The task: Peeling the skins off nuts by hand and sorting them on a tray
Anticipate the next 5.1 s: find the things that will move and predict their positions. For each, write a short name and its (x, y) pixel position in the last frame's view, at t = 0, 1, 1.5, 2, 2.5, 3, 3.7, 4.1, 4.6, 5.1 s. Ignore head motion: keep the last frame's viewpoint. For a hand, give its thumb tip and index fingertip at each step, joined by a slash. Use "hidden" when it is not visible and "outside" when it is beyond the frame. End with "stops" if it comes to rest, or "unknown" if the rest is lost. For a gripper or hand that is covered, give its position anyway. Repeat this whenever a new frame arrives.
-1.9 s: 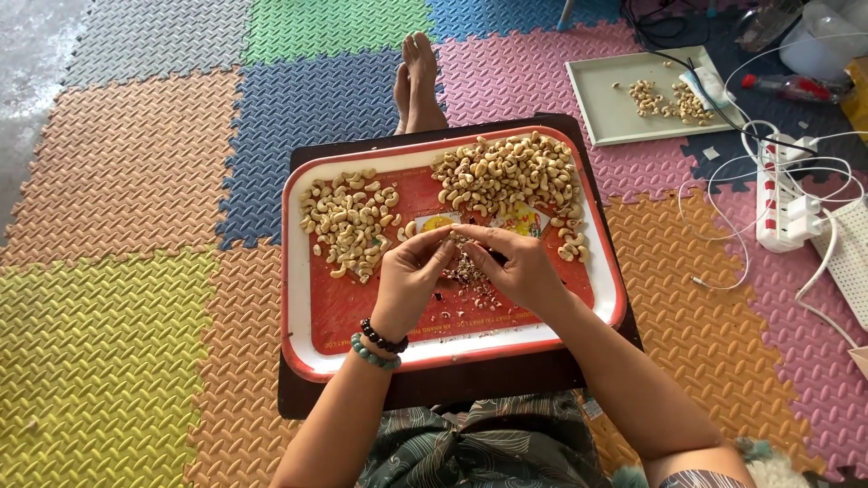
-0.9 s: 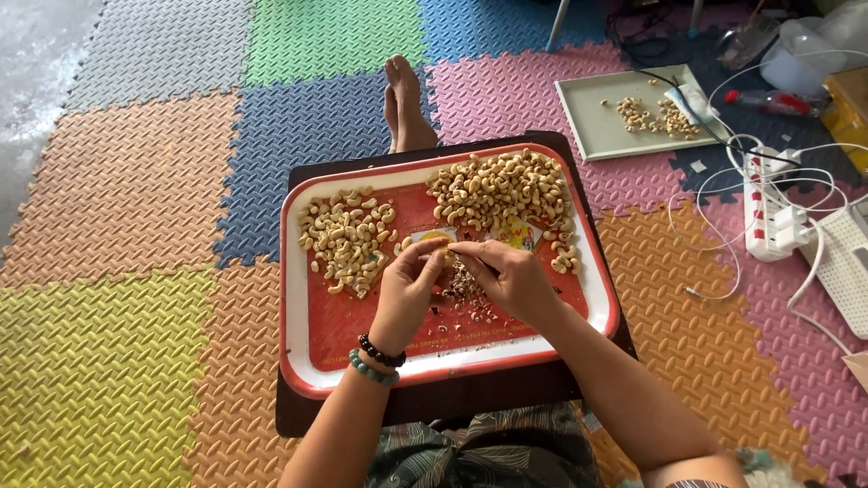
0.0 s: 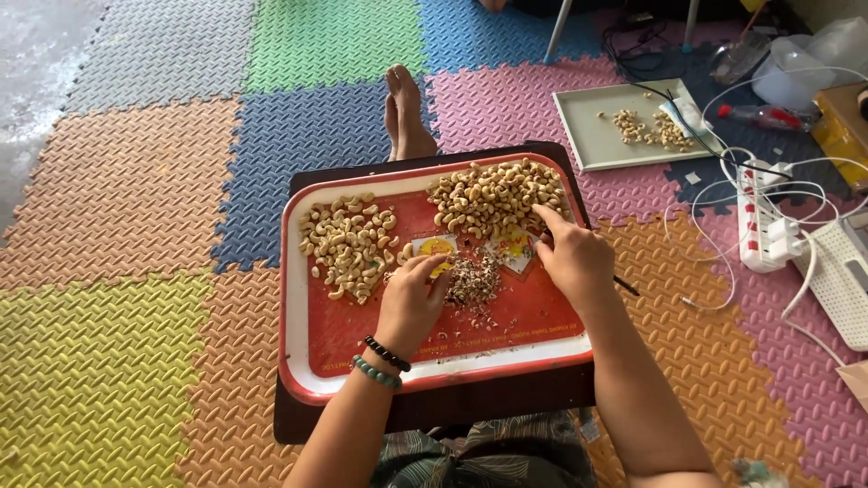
thin black peeling knife: (617, 281) (500, 265) (504, 292) (506, 294) (504, 294) (505, 291) (508, 290) (505, 292) (511, 289) (503, 293)
cashew nut: hidden (452, 252) (464, 266) stops
left hand: (449, 273)/(447, 257) (444, 262)/(445, 240) (462, 279)/(458, 252) (460, 281)/(460, 256) (466, 280)/(457, 258) (466, 276)/(460, 260) (460, 272)/(461, 260) stops
right hand: (541, 247)/(538, 209) (479, 259)/(470, 223) (470, 282)/(463, 262) (472, 280)/(466, 265) (473, 283)/(465, 272) (474, 274)/(467, 264) (474, 274)/(468, 261) (470, 278)/(464, 267) (477, 273)/(470, 264) (474, 281)/(468, 273)

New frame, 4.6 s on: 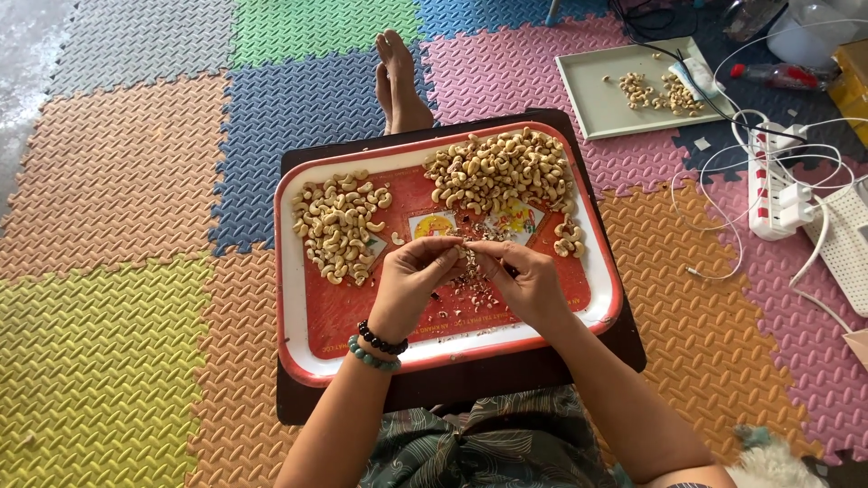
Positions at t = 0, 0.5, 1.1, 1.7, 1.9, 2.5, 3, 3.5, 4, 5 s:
thin black peeling knife: (510, 270) (502, 274) (506, 272) (509, 270) (505, 271) (509, 269) (544, 299) (632, 300) (649, 292) hidden
cashew nut: (462, 247) (461, 249) (460, 246) (459, 244) (460, 244) (465, 251) (356, 251) hidden hidden hidden
left hand: (455, 253)/(457, 242) (454, 251)/(458, 240) (458, 258)/(457, 236) (456, 258)/(456, 236) (458, 255)/(458, 235) (461, 255)/(463, 237) (418, 240)/(422, 225) (445, 259)/(460, 242) (451, 261)/(459, 245) (443, 249)/(447, 234)
right hand: (475, 254)/(467, 245) (472, 262)/(465, 254) (469, 260)/(464, 247) (475, 255)/(467, 242) (470, 258)/(464, 245) (472, 254)/(467, 244) (458, 283)/(448, 268) (545, 236)/(550, 185) (576, 252)/(569, 203) (467, 254)/(474, 207)

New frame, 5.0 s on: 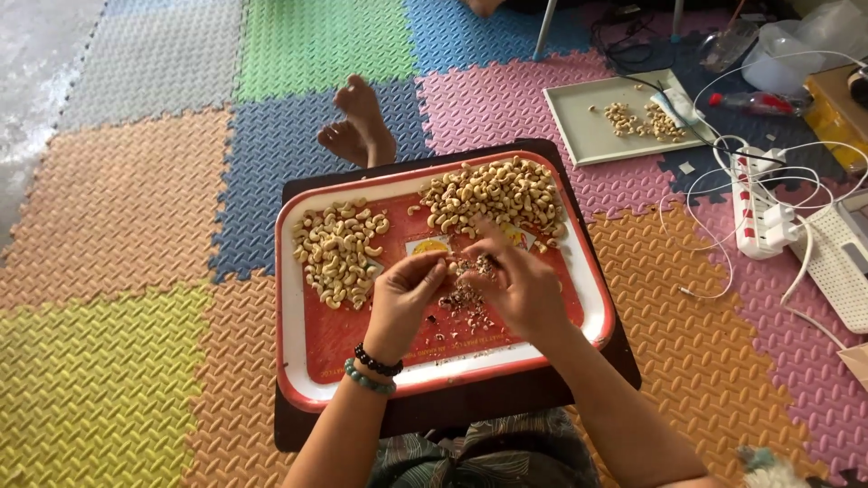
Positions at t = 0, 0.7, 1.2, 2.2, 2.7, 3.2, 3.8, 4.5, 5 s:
thin black peeling knife: hidden (498, 285) (497, 287) (525, 291) (494, 285) (499, 283) (521, 296) (492, 289) (492, 289)
left hand: (440, 268)/(443, 253) (448, 271)/(448, 259) (454, 279)/(447, 258) (450, 274)/(442, 245) (456, 282)/(442, 242) (457, 281)/(440, 239) stops
right hand: (463, 273)/(469, 228) (466, 272)/(459, 252) (464, 281)/(461, 257) (467, 271)/(457, 258) (463, 282)/(461, 254) (464, 277)/(461, 255) (464, 279)/(457, 263) (459, 285)/(451, 263) (458, 283)/(450, 267)

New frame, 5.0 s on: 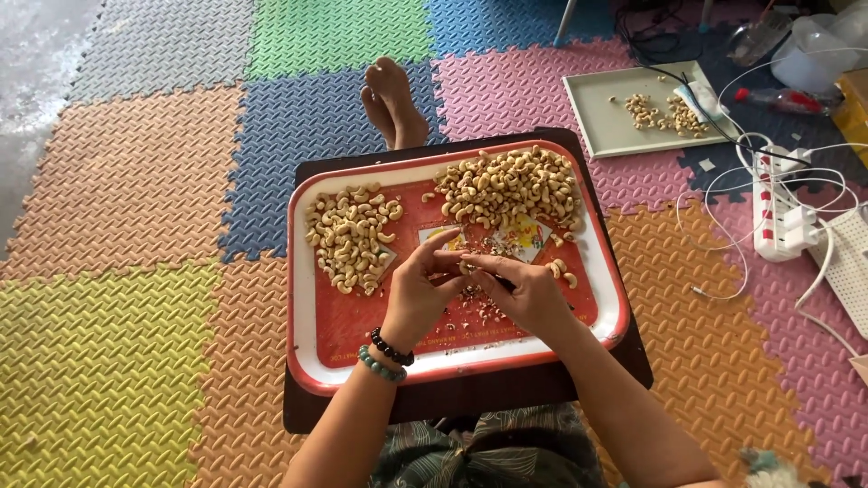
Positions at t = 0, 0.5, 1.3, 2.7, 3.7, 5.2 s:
thin black peeling knife: (506, 283) (508, 282) (510, 283) (645, 325) (514, 282) (512, 282)
cashew nut: hidden hidden hidden (555, 265) (466, 255) (468, 256)
left hand: (470, 281)/(453, 227) (473, 281)/(454, 228) (470, 279)/(451, 224) (474, 275)/(476, 254) (460, 256)/(462, 246) (469, 266)/(466, 241)
right hand: (471, 276)/(464, 259) (477, 278)/(467, 263) (476, 270)/(470, 258) (552, 268)/(550, 233) (481, 271)/(471, 246) (477, 270)/(471, 255)

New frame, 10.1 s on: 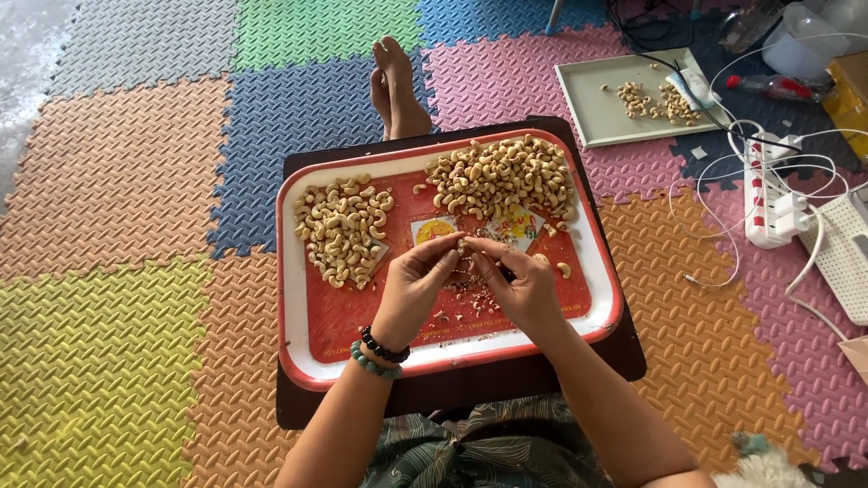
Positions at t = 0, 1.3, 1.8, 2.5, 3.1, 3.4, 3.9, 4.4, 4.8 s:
thin black peeling knife: (505, 270) (508, 272) (632, 316) (518, 267) (495, 262) stops
cashew nut: (461, 244) (457, 246) (366, 248) hidden hidden hidden hidden hidden hidden
cashew nut: (541, 258) (541, 258) (540, 254) (453, 255) (447, 240) stops
left hand: (453, 253)/(459, 233) (455, 255)/(455, 237) (429, 241)/(430, 227) (457, 267)/(457, 248) (441, 251)/(440, 233) (447, 255)/(442, 231) (454, 258)/(449, 237) (451, 255)/(449, 236) (453, 259)/(445, 231)
right hand: (473, 255)/(465, 241) (477, 258)/(470, 245) (545, 266)/(543, 231) (469, 265)/(448, 238) (476, 251)/(462, 230) (466, 258)/(457, 236) (462, 252)/(455, 235) (466, 249)/(458, 237) (465, 259)/(457, 242)

